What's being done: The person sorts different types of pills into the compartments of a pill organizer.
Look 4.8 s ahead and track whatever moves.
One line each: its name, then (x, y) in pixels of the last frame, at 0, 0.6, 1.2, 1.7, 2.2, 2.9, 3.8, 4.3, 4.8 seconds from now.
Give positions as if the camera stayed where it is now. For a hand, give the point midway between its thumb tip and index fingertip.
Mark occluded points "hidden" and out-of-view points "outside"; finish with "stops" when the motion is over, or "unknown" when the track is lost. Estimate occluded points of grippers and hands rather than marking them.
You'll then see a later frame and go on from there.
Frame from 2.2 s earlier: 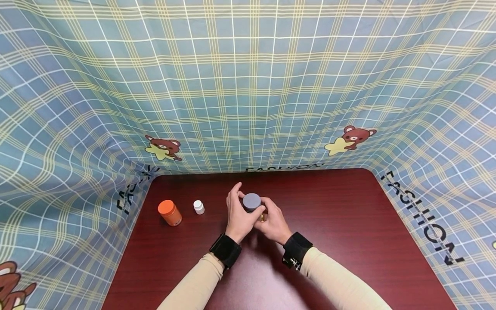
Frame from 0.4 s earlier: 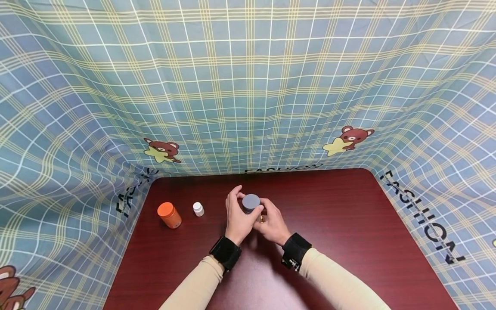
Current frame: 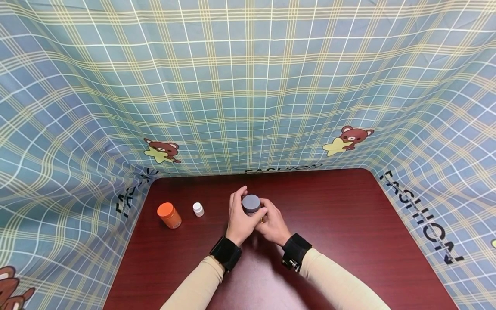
pill bottle with gray cap: (251, 206) (250, 205) (252, 204) (253, 206) (250, 208) (249, 205) (223, 198) (217, 198) (217, 197)
left hand: (255, 199) (253, 200) (251, 198) (253, 204) (254, 210) (252, 207) (225, 200) (218, 199) (218, 198)
right hand: (254, 213) (253, 213) (253, 212) (254, 212) (252, 213) (253, 213) (266, 215) (271, 216) (272, 216)

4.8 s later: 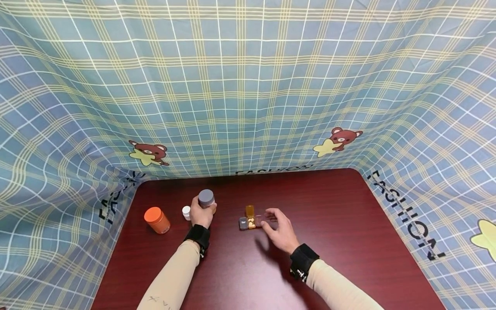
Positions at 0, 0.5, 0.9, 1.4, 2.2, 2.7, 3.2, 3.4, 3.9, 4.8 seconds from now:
left hand: (208, 201) (206, 200) (209, 192) (232, 208) (247, 231) stops
right hand: (264, 218) (264, 218) (263, 216) (261, 210) (260, 208) (258, 208) (253, 210) (252, 211) (250, 211) (251, 227)

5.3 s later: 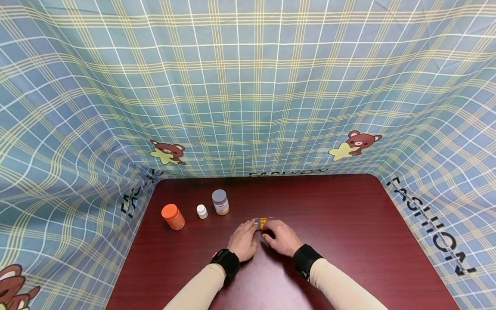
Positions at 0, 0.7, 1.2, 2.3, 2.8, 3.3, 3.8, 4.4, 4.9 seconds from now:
left hand: (256, 234) (256, 235) (256, 233) (257, 226) (257, 227) (258, 229) (258, 229) (257, 216) (252, 213)

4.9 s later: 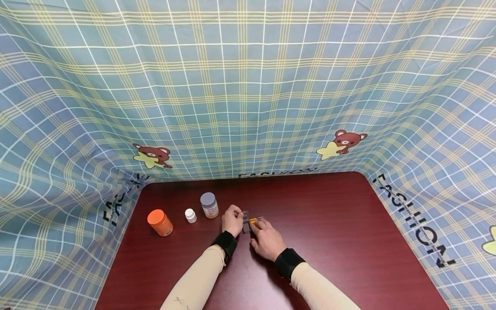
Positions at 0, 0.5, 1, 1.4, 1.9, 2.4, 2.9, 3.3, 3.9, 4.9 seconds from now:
left hand: (241, 215) (241, 216) (241, 218) (243, 218) (241, 220) (222, 213) (165, 205) (153, 217) (158, 224) (159, 222)

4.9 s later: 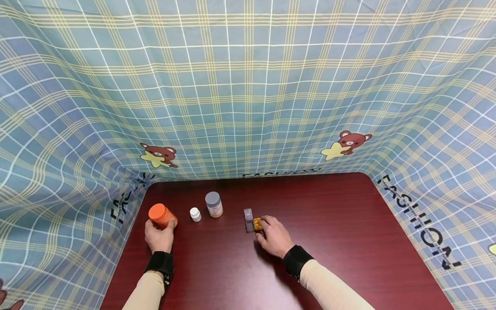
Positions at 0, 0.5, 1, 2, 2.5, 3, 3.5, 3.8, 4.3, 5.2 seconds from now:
orange pill bottle: (162, 216) (181, 200) (211, 199) (246, 205) (250, 209) (251, 209) (253, 212) stops
left hand: (164, 220) (183, 204) (214, 201) (247, 209) (253, 213) (253, 214) (251, 208) (251, 208) (252, 211) (251, 205)
right hand: (258, 229) (260, 216) (255, 211) (252, 212) (252, 213) (253, 214) (253, 216) stops

